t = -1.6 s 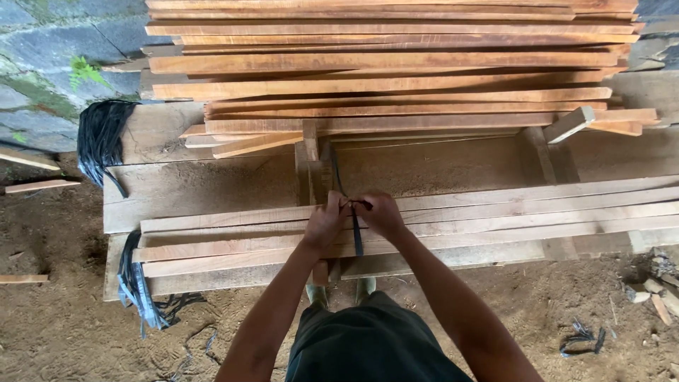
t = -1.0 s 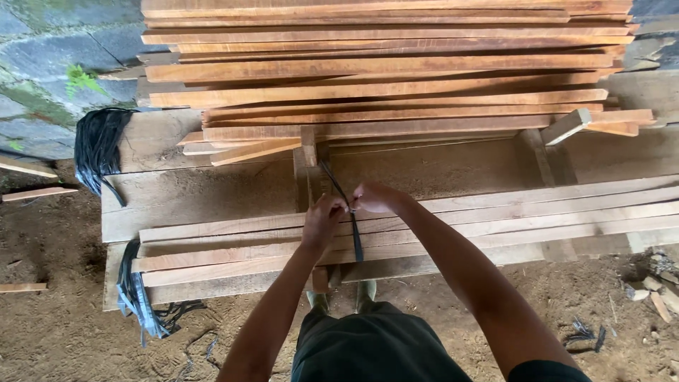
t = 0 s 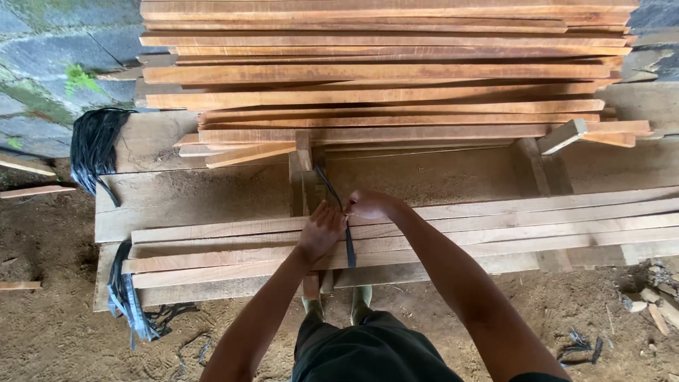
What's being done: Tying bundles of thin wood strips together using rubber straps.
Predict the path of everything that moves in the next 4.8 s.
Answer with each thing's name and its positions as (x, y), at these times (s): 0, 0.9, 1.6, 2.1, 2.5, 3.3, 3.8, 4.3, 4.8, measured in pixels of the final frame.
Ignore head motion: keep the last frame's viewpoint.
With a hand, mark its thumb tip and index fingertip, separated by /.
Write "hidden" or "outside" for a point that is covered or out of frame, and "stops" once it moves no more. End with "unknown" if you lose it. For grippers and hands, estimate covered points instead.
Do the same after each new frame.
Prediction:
bundle of pale wood strips: (419, 240) (419, 240) (419, 240) (419, 240) (419, 240) (415, 235) (410, 234) (401, 225) (391, 223)
black rubber strap: (347, 221) (348, 218) (349, 222) (347, 222) (346, 220) (362, 218) stops
left hand: (343, 214)/(337, 220) (342, 213)/(342, 215) (344, 216)/(341, 225) (346, 215)/(339, 227) (329, 201)/(335, 214) (278, 206)/(268, 228) (269, 214)/(265, 228) (205, 216)/(205, 224) (207, 217)/(203, 224)
right hand: (348, 215)/(351, 218) (352, 207)/(355, 202) (338, 180)/(353, 191) (335, 191)/(338, 196) (344, 186)/(346, 184) (390, 192)/(412, 214) (379, 207)/(396, 217) (350, 213)/(362, 209) (348, 211)/(361, 208)

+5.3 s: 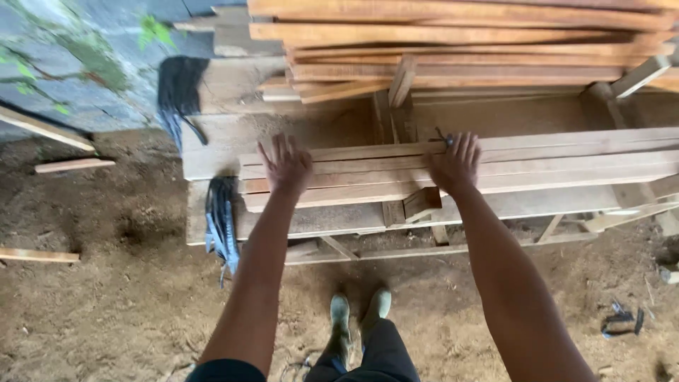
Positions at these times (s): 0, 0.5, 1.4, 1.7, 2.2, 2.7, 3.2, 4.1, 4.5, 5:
bundle of pale wood strips: (467, 166) (479, 173) (469, 165) (469, 167) (464, 165) (521, 172) stops
black rubber strap: hidden hidden hidden hidden (257, 211) (450, 209) (551, 194) (508, 156) (506, 134) (577, 131)
left hand: (304, 152)/(291, 140) (309, 203)/(297, 174) (250, 204)/(231, 207) (235, 201)/(228, 202) (246, 190)/(251, 192) (441, 230)/(435, 229) (575, 211)/(565, 222) (524, 152)/(526, 155) (510, 125)/(509, 137) (599, 131)/(583, 135)
right hand: (427, 154)/(459, 135) (396, 184)/(421, 172) (406, 181)/(418, 178) (402, 185)/(414, 178) (403, 183)/(413, 178) (454, 216)/(443, 218) (568, 230)/(564, 244) (613, 182)/(614, 178) (630, 154)/(627, 152) (598, 147)/(603, 107)

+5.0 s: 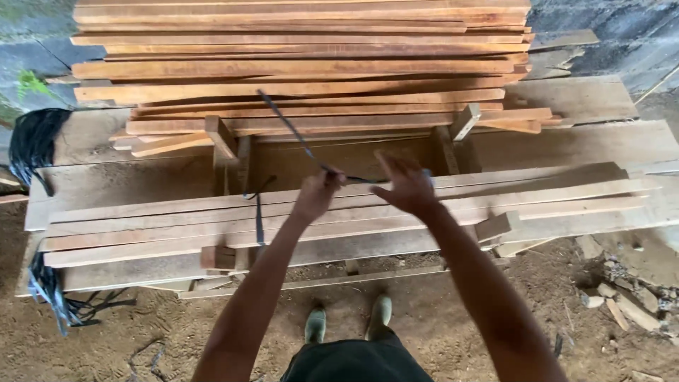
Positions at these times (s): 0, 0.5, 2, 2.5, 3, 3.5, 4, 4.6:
black rubber strap: (339, 176) (413, 161) (424, 170) (421, 168) (422, 168) (416, 172) (451, 172) (456, 168)
left hand: (348, 177)/(340, 180) (382, 205)/(365, 176) (383, 234)/(390, 190) (392, 226)/(390, 186) (397, 219)/(398, 204) (409, 232)/(409, 230) (419, 225)/(418, 219) (417, 229)/(420, 224)
right hand: (367, 189)/(374, 149) (413, 165)/(411, 165) (417, 169)/(420, 176) (415, 165)/(420, 171) (411, 168)/(410, 172) (407, 171)/(405, 165) (411, 169)/(411, 171) (415, 159)/(416, 164)

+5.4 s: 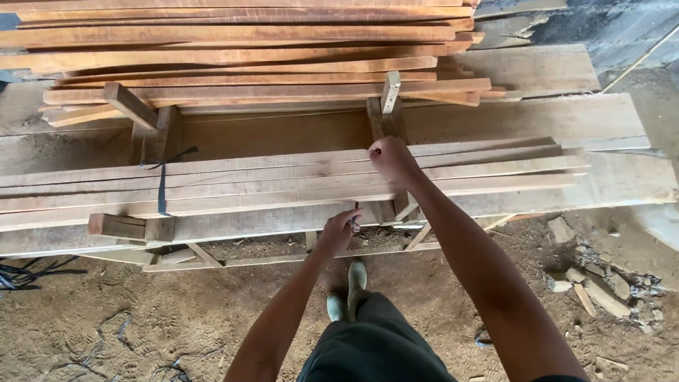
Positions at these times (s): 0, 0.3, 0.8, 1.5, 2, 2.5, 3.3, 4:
black rubber strap: (356, 209) (359, 194) (360, 158) (362, 153) (360, 154) (362, 147) (365, 154) (364, 148)
left hand: (347, 223)/(361, 209) (348, 218)/(362, 204) (369, 194)/(370, 193) (363, 143)/(359, 142) (362, 143)/(356, 143) (367, 142)/(358, 144) (368, 139)/(354, 151) (361, 143)/(353, 155)
right hand: (372, 156)/(369, 157) (363, 152)/(359, 155) (364, 132)/(359, 128) (367, 132)/(364, 125) (382, 128)/(378, 135) (366, 137)/(366, 134) (376, 134)/(389, 136) (368, 141)/(365, 132)

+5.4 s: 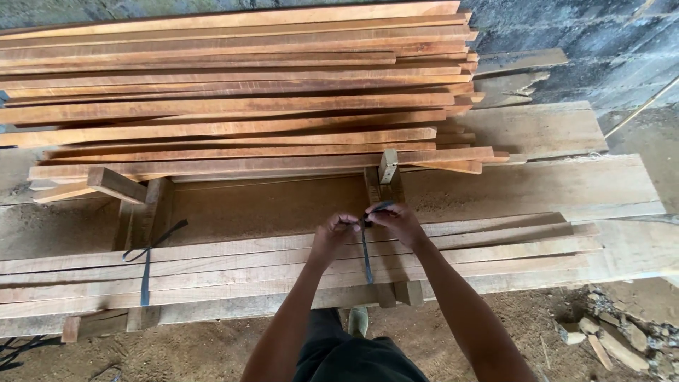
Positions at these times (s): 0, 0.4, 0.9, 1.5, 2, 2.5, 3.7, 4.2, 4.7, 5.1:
black rubber strap: (363, 231) (361, 234) (368, 240) (364, 236) (362, 238) (366, 236) (362, 246) (360, 245) (357, 251) (358, 253)
left hand: (361, 230)/(357, 222) (350, 228)/(358, 224) (356, 243)/(357, 240) (352, 224)/(350, 225) (353, 234)/(352, 239) (352, 215)/(360, 219) (351, 239)/(361, 254) (356, 244)/(366, 244) (348, 237)/(352, 254) (347, 249)/(357, 251)
right hand: (368, 219)/(369, 213) (366, 225)/(367, 217) (373, 213)/(378, 207) (365, 193)/(358, 210) (380, 184)/(367, 197) (371, 193)/(366, 199) (355, 191)/(358, 204) (344, 206)/(347, 212) (350, 193)/(356, 205) (336, 211)/(340, 218)

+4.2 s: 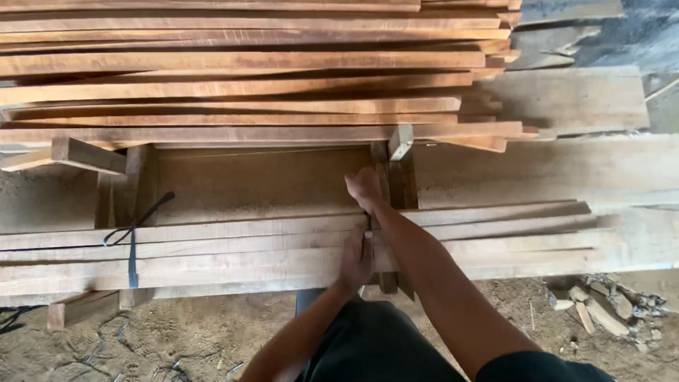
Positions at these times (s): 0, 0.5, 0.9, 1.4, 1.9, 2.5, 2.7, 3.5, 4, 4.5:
left hand: (367, 228)/(378, 226) (358, 220)/(363, 237) (357, 230)/(367, 232) (350, 211)/(358, 226) (355, 223)/(363, 233) (352, 211)/(356, 227) (356, 220)/(363, 234) (352, 214)/(357, 229) (355, 219)/(359, 235) (358, 215)/(367, 227)
right hand: (352, 178)/(355, 185) (359, 166)/(366, 180) (343, 184)/(347, 191) (345, 169)/(350, 180) (341, 173)/(346, 185) (357, 166)/(361, 183) (361, 170)/(364, 186) (346, 174)/(352, 184) (353, 170)/(359, 187) (345, 179)/(350, 185)

